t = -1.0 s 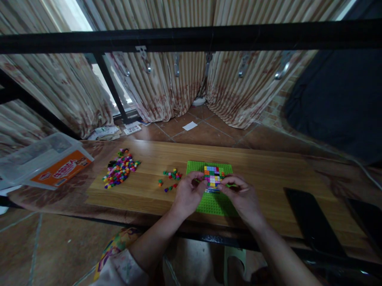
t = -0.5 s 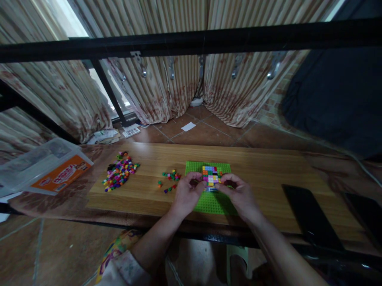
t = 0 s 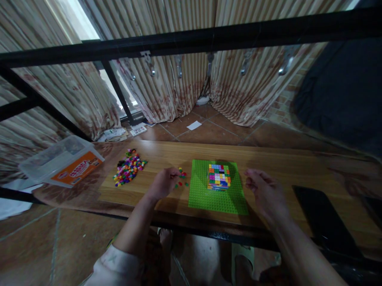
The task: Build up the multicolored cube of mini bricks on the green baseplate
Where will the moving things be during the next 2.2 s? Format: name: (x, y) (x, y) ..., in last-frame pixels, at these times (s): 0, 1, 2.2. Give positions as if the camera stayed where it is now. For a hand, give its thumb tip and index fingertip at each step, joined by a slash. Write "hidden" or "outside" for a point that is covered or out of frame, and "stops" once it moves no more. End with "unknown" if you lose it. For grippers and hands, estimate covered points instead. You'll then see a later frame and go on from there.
left hand: (179, 178)/(182, 180) (189, 181)/(192, 181) (206, 179)/(207, 175)
right hand: (249, 170)/(250, 175) (238, 173)/(239, 176) (228, 184)/(226, 183)

